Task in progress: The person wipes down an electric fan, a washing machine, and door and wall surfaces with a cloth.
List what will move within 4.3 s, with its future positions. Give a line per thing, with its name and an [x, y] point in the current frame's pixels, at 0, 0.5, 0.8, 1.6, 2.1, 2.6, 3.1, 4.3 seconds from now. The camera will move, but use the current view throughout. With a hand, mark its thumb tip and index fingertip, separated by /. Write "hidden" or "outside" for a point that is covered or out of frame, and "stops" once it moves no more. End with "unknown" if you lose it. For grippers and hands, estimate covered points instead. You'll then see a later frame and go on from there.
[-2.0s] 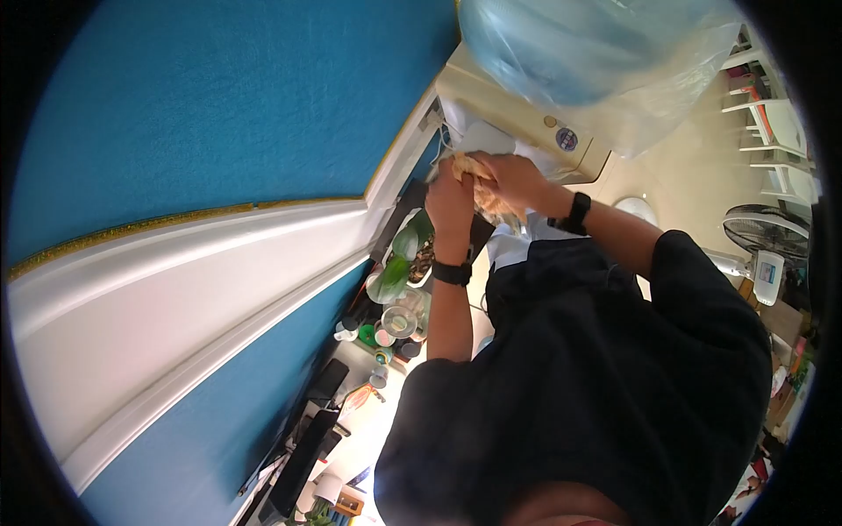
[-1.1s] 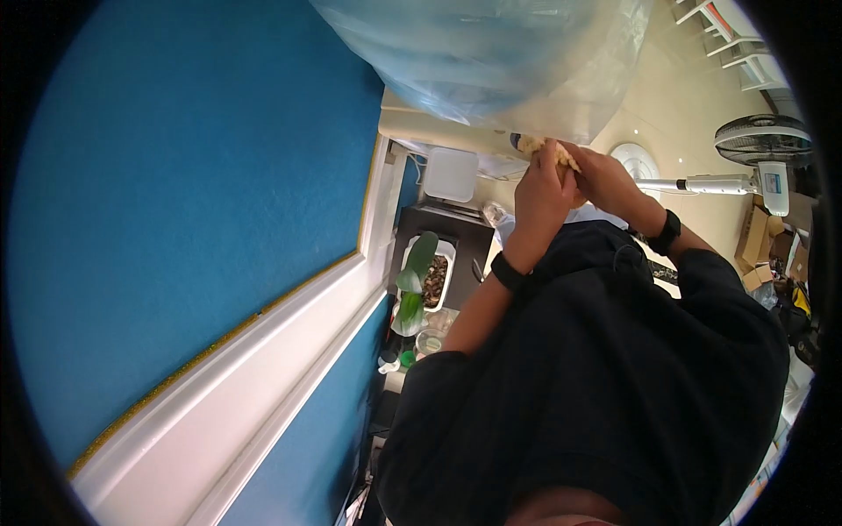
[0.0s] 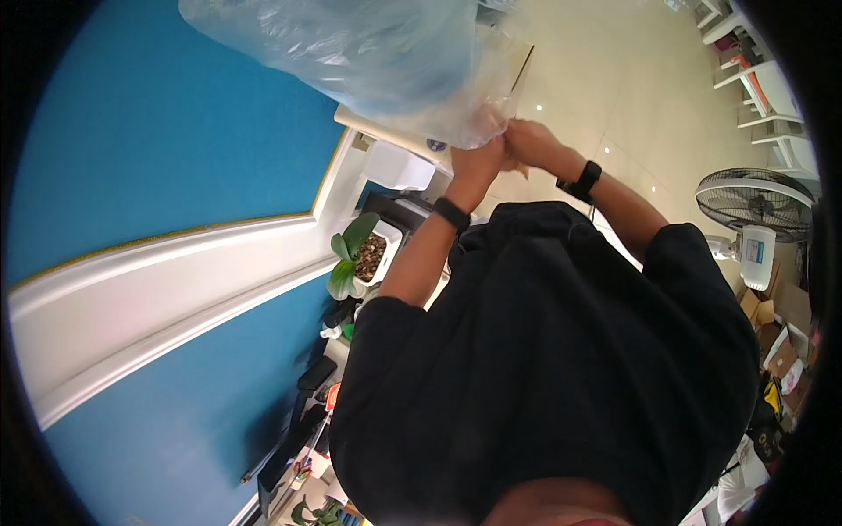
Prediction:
orange cleaning cloth: [514, 163] [541, 180] [579, 218] [634, 317] [739, 301] [779, 288] [778, 262] [778, 267]
left hand: [504, 131]/[492, 123] [546, 175]/[527, 150] [580, 228]/[555, 196] [628, 326]/[626, 296] [733, 322]/[737, 284] [773, 310]/[773, 283] [775, 282]/[780, 257] [775, 284]/[780, 270]
right hand: [505, 142]/[508, 138] [550, 181]/[529, 161] [592, 237]/[580, 216] [641, 347]/[640, 327] [727, 327]/[740, 313] [775, 302]/[781, 294] [776, 270]/[780, 257] [772, 274]/[773, 263]

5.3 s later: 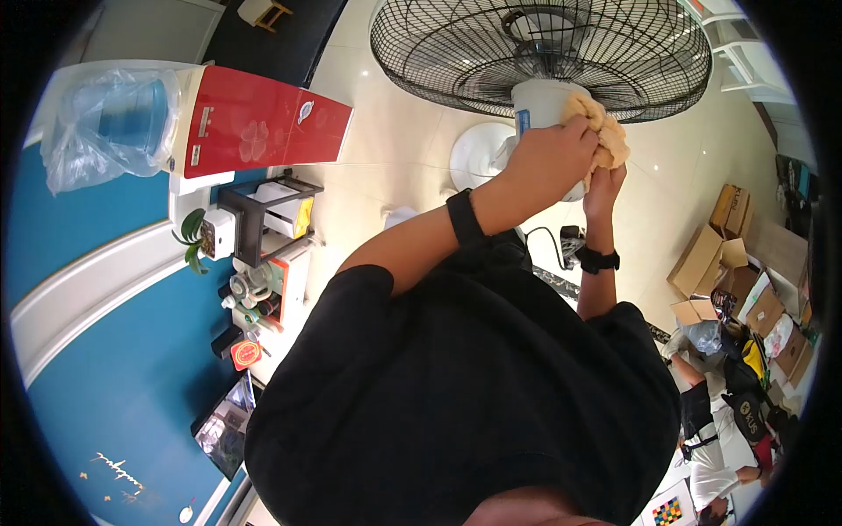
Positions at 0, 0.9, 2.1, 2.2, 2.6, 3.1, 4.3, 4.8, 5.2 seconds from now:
orange cleaning cloth: [600, 131] [499, 148] [588, 142] [599, 156] [613, 197] [605, 173] [568, 155] [701, 196] hidden
left hand: [584, 163]/[583, 142] [506, 181]/[510, 170] [602, 172]/[585, 152] [611, 183]/[590, 166] [614, 232]/[603, 213] [614, 222]/[603, 208] [599, 216]/[596, 197] [694, 247]/[706, 237] unknown
right hand: [597, 152]/[598, 127] [511, 156]/[509, 125] [604, 165]/[604, 129] [611, 177]/[612, 141] [625, 215]/[628, 182] [612, 192]/[607, 156] [608, 205]/[604, 169] [706, 232]/[724, 208] unknown

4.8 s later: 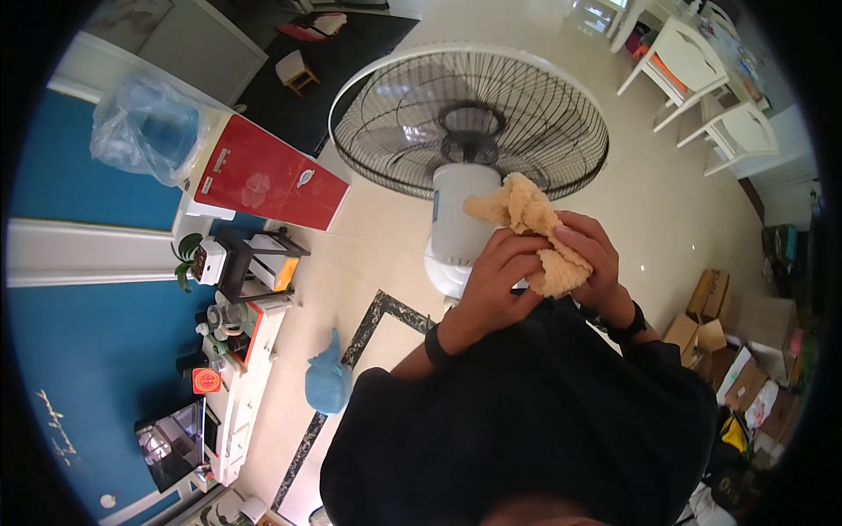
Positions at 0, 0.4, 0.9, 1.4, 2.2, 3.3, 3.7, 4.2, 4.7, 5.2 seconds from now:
orange cleaning cloth: [533, 224] [669, 124] [614, 128] [625, 131] [606, 95] [585, 167] [549, 209] [484, 237] [485, 192] [557, 251]
left hand: [542, 277]/[543, 261] [690, 172]/[688, 153] [624, 170]/[622, 152] [639, 163]/[634, 148] [630, 136]/[627, 124] [598, 189]/[588, 177] [581, 228]/[573, 223] [513, 262]/[489, 245] [514, 225]/[499, 204] [591, 269]/[563, 250]
right hand: [549, 258]/[555, 227] [673, 153]/[688, 124] [620, 147]/[625, 123] [629, 154]/[626, 131] [617, 125]/[620, 97] [592, 182]/[593, 162] [574, 232]/[570, 211] [501, 263]/[481, 239] [507, 220]/[500, 191] [577, 271]/[567, 245]

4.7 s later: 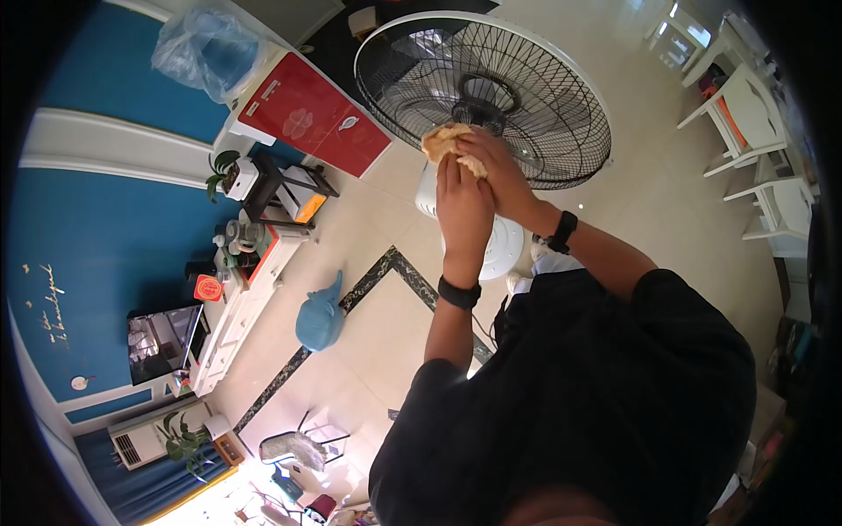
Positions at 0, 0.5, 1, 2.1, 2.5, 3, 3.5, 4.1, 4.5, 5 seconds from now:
orange cleaning cloth: [451, 145] [492, 203] [625, 90] outside outside outside outside outside outside outside
left hand: [476, 182]/[465, 159] [531, 235]/[500, 205] [652, 133]/[635, 107] outside outside outside outside outside outside outside
right hand: [469, 175]/[462, 145] [512, 231]/[499, 197] [653, 113]/[644, 83] outside outside outside outside outside outside outside

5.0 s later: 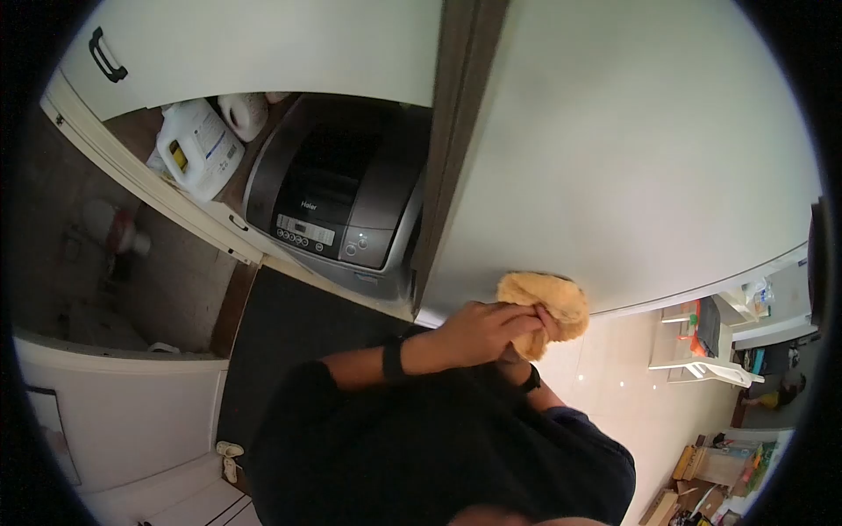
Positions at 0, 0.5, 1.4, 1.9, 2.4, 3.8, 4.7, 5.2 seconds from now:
orange cleaning cloth: [543, 305] [466, 247] [463, 296] [514, 307] [452, 296] [289, 192] [297, 213] [339, 222]
left hand: [515, 336]/[535, 324] [454, 294]/[452, 235] [462, 313]/[434, 272] [504, 316]/[493, 283] [444, 308]/[431, 268] [281, 195]/[279, 188] [295, 228]/[290, 212] [322, 228]/[317, 214]
right hand: [487, 318]/[513, 302] [437, 282]/[448, 270] [449, 326]/[443, 301] [498, 337]/[504, 315] [443, 327]/[437, 302] [296, 205]/[282, 180] [296, 235]/[293, 213] [318, 232]/[320, 210]

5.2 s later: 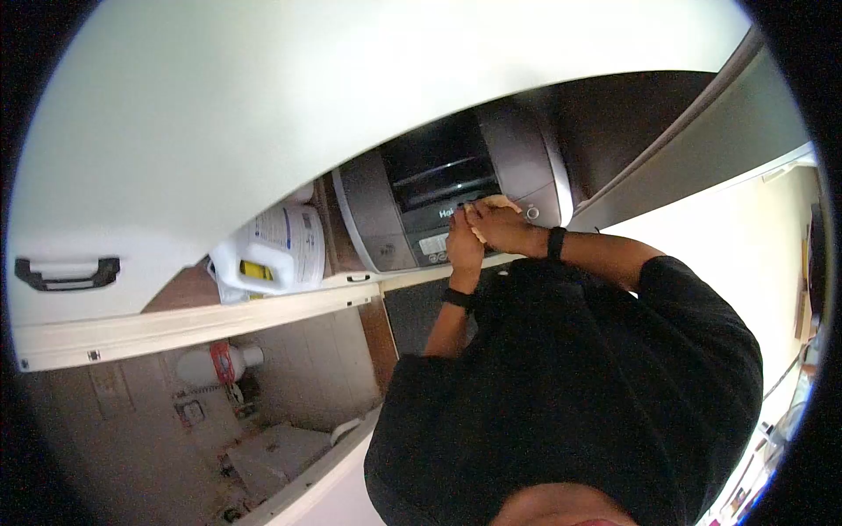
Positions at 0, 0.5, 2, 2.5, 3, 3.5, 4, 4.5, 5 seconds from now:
orange cleaning cloth: [495, 206] [506, 161] [466, 243] [462, 192] [409, 211] [471, 195] [535, 213] [551, 228] [450, 253]
left hand: [480, 224]/[463, 213] [502, 160]/[494, 149] [463, 255]/[442, 237] [457, 205]/[449, 188] [409, 218]/[402, 209] [460, 207]/[454, 200] [528, 232]/[520, 223] [547, 249]/[529, 225] [449, 273]/[433, 263]
right hand: [480, 230]/[467, 207] [507, 176]/[496, 146] [470, 261]/[458, 236] [470, 214]/[458, 192] [414, 223]/[403, 210] [485, 206]/[467, 196] [551, 230]/[537, 218] [558, 244]/[549, 225] [454, 265]/[441, 252]

